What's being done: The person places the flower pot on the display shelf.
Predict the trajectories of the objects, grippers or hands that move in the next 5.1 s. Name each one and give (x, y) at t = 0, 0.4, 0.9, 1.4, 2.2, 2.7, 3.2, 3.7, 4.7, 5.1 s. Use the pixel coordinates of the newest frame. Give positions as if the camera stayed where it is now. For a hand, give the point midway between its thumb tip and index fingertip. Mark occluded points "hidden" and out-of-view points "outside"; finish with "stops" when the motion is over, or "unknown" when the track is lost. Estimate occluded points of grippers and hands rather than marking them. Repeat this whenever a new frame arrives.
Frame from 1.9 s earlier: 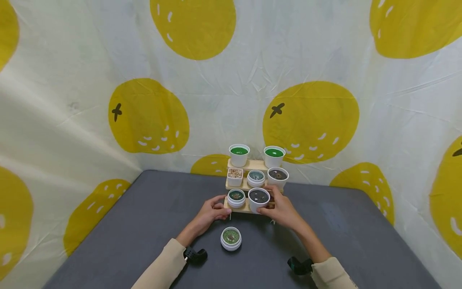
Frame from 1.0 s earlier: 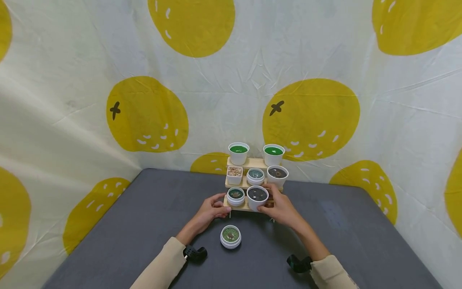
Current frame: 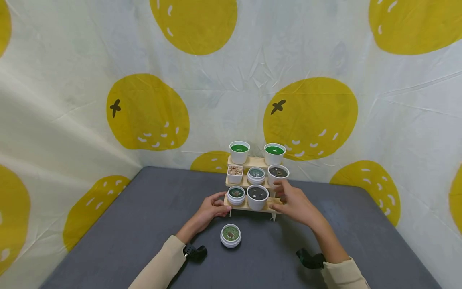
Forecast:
small round white pot with green filling: (230, 235) (230, 235) (230, 235) (230, 235) (230, 235) (231, 235) (231, 236) (231, 235) (236, 229) (240, 224)
right hand: (276, 195) (274, 200) (249, 222) (236, 232) (232, 237) (232, 238) (232, 238) (232, 237) (237, 231) (241, 226)

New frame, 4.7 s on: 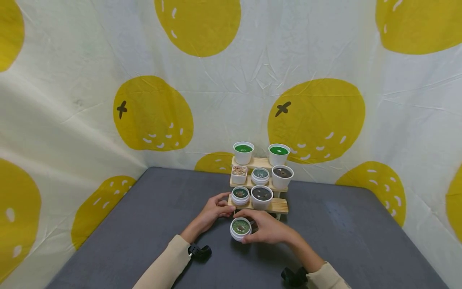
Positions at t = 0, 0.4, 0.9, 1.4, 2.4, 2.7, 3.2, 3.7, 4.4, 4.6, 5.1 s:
small round white pot with green filling: (240, 229) (245, 224) (253, 218) (260, 213) (273, 204) (276, 202) (284, 199) stops
right hand: (242, 231) (246, 226) (253, 219) (260, 214) (274, 205) (278, 202) (283, 199) (287, 200) stops

